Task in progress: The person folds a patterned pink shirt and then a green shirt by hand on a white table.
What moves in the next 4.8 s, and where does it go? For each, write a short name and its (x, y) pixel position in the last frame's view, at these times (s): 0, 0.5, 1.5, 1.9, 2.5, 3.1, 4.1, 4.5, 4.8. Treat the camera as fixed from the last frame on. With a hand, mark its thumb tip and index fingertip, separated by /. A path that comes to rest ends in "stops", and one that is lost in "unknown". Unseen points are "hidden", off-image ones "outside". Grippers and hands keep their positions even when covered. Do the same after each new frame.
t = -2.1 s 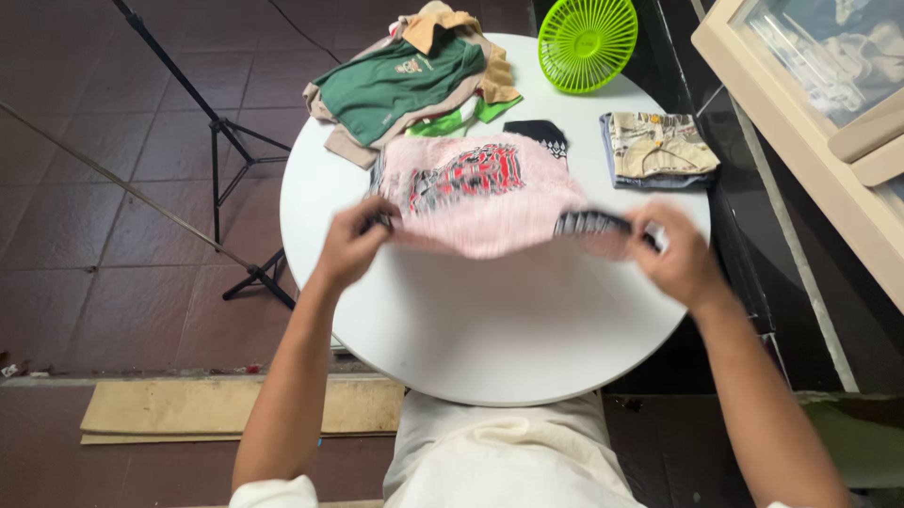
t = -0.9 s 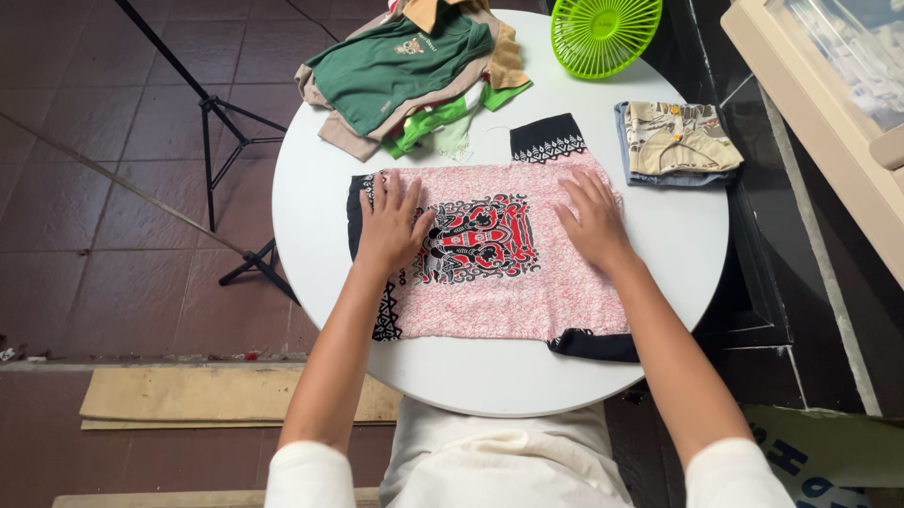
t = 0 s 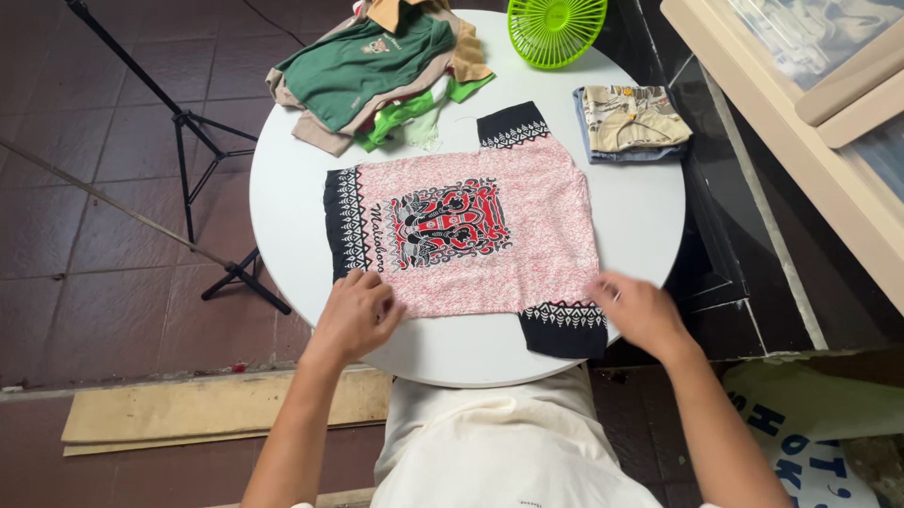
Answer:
pink patterned shirt with black trim: (469, 231) (471, 230) (468, 235) (466, 238) (466, 246) (463, 258) (468, 251) (463, 248) (460, 245)
left hand: (402, 308)/(386, 309) (467, 274)/(459, 235) (404, 278)/(382, 236) (424, 299)/(398, 247) (422, 257)/(400, 217) (434, 227)/(421, 190) (408, 243)/(389, 207) (389, 290)/(364, 252) (399, 283)/(375, 241)
right hand: (588, 292)/(593, 293) (593, 242)/(596, 240) (581, 313)/(612, 262) (535, 278)/(549, 245) (522, 259)/(539, 221) (510, 205)/(521, 167) (460, 248)/(464, 218) (445, 302)/(438, 251) (501, 269)/(511, 232)

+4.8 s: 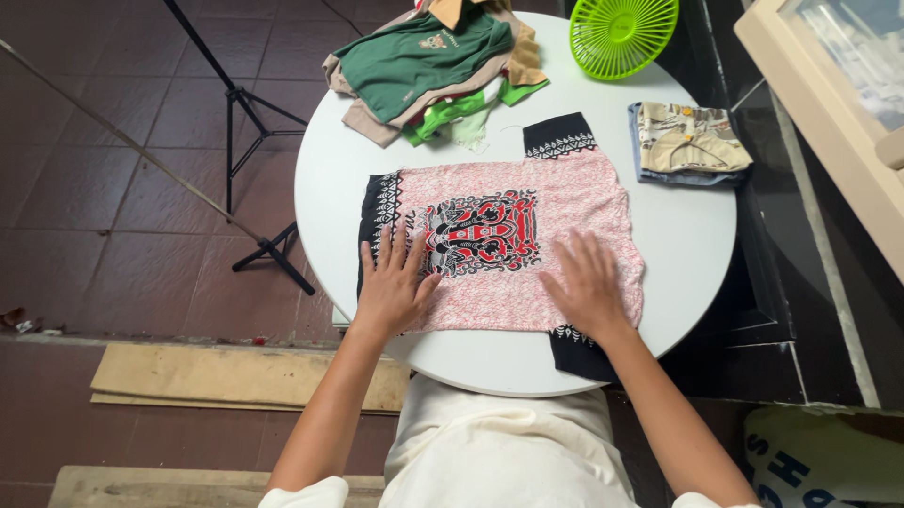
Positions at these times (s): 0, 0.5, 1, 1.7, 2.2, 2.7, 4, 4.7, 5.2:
pink patterned shirt with black trim: (503, 246) (506, 239) (512, 237) (512, 235) (515, 220) (510, 216) stops
left hand: (438, 275)/(418, 231) (455, 271)/(440, 227) (428, 293)/(418, 273) (396, 322)/(396, 307) (396, 263)/(396, 254) (399, 248)/(391, 216) (398, 248)/(395, 240) (397, 246)/(388, 241) (393, 254)/(387, 239)
right hand: (541, 274)/(556, 238) (609, 275)/(626, 247) (636, 328)/(661, 351) (631, 341)/(632, 367) (669, 232)/(659, 252) (641, 256)/(654, 267) (602, 210)/(609, 204) (604, 189)/(613, 175) (637, 252)/(649, 251)

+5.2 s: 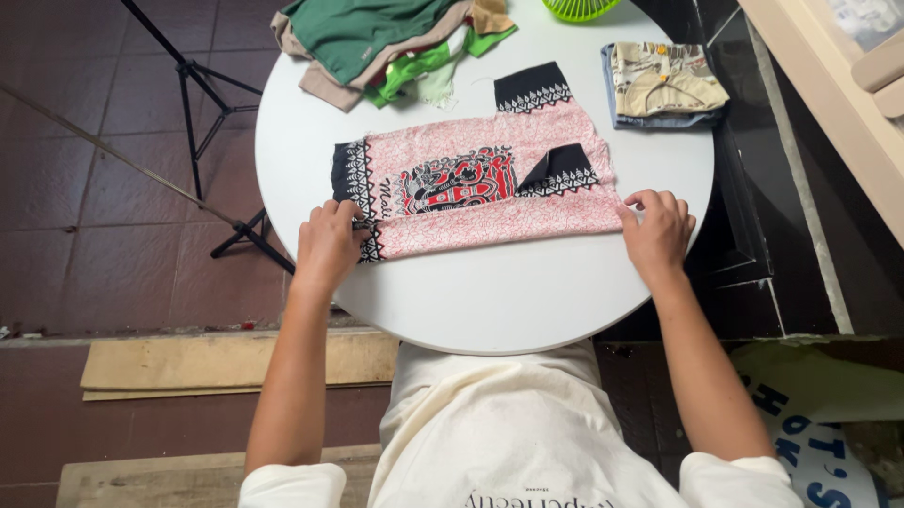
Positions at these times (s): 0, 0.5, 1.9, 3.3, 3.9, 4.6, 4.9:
pink patterned shirt with black trim: (477, 181) (482, 183) (478, 179) (476, 188) (476, 189) (478, 196) (481, 208)
left hand: (365, 230)/(357, 215) (399, 226)/(409, 201) (438, 243)/(425, 198) (461, 254)/(456, 216) (437, 260)/(435, 219) (419, 262)/(415, 221) (404, 274)/(394, 233)
right hand: (616, 209)/(628, 208) (510, 236)/(524, 191) (521, 201)/(542, 163) (469, 274)/(458, 237) (594, 237)/(613, 208) (570, 250)/(588, 211) (573, 270)/(595, 231)

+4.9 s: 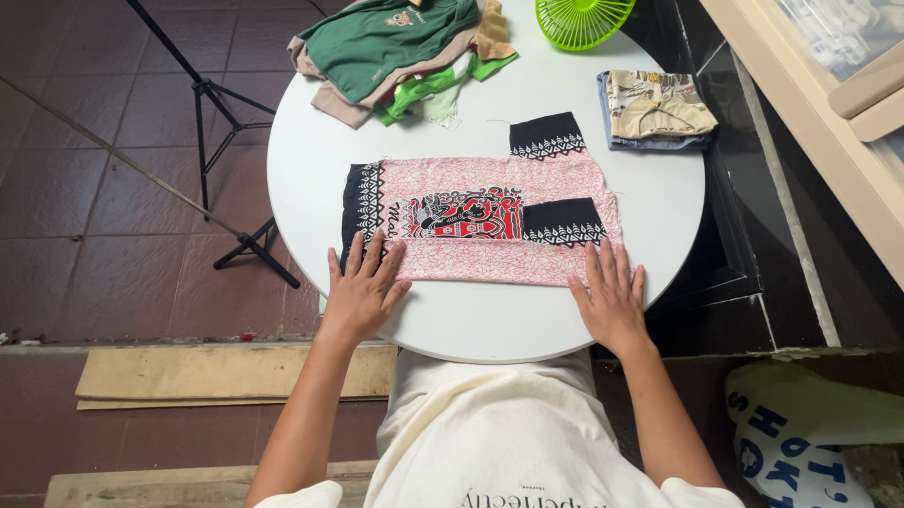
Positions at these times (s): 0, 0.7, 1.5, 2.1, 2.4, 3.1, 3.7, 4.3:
pink patterned shirt with black trim: (483, 219) (488, 228) (500, 232) (489, 240) (483, 240) (477, 239) (479, 232) (479, 232)
left hand: (408, 281)/(400, 241) (387, 184)/(394, 162) (390, 191)/(391, 183) (383, 245)/(382, 236) (399, 241)/(403, 218) (416, 235)/(414, 210) (528, 278)/(525, 270) (531, 267)/(528, 259)
right hand: (571, 280)/(593, 243) (557, 146)/(554, 138) (610, 181)/(602, 163) (607, 265)/(599, 254) (595, 225)/(587, 209) (570, 226)/(574, 200) (555, 268)/(557, 261) (556, 262)/(559, 256)

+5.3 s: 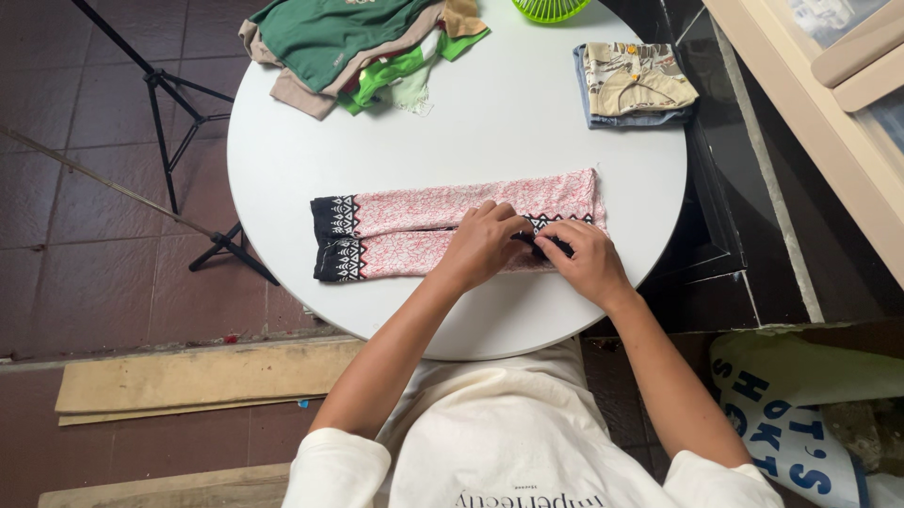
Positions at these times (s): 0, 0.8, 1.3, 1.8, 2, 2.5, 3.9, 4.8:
left hand: (524, 250)/(527, 233) (535, 242)/(528, 221) (516, 245)/(520, 230) (523, 237)/(527, 231) (530, 270)/(531, 258) (491, 244)/(496, 221) (401, 234)/(398, 195) (436, 240)/(428, 199)
right hand: (540, 242)/(543, 236) (538, 242)/(541, 236) (583, 243)/(591, 242) (589, 234)/(594, 237) (593, 252)/(603, 249) (555, 217)/(565, 187) (415, 275)/(403, 251) (465, 226)/(463, 192)

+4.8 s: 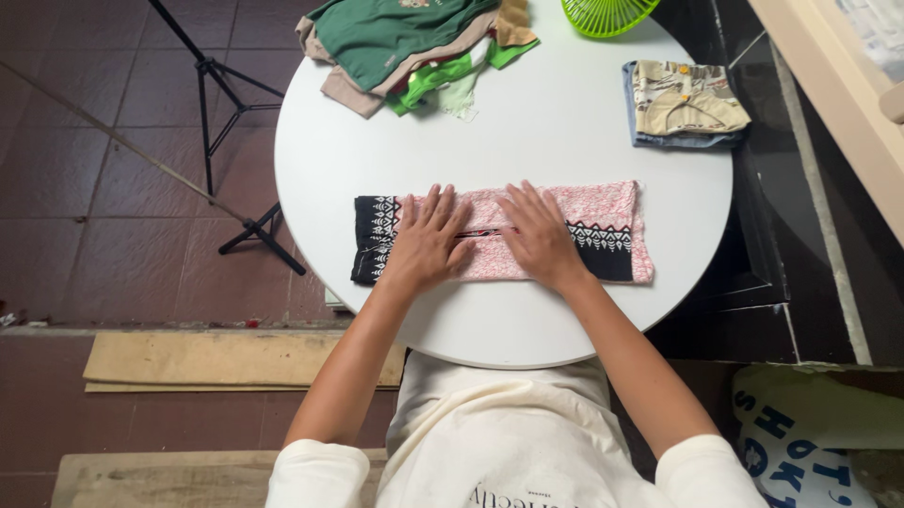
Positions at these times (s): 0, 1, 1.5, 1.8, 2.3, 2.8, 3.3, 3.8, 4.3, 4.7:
pink patterned shirt with black trim: (501, 233) (500, 230) (499, 232) (495, 229) (496, 228) (498, 229) (501, 234) (539, 228) stops
left hand: (471, 241)/(466, 200) (470, 210)/(448, 173) (498, 227)/(489, 187) (428, 220)/(420, 183) (428, 218)/(422, 182) (378, 195)/(358, 165) (375, 203)/(364, 194) (483, 180)/(486, 164) (485, 192)/(479, 182) (486, 191)/(481, 180)
right hand: (501, 230)/(501, 196) (570, 231)/(569, 194) (562, 235)/(561, 192) (565, 226)/(575, 181) (576, 210)/(596, 171) (555, 206)/(564, 186) (381, 270)/(379, 257) (496, 257)/(490, 243) (501, 261)/(491, 264) (509, 266)/(520, 260)

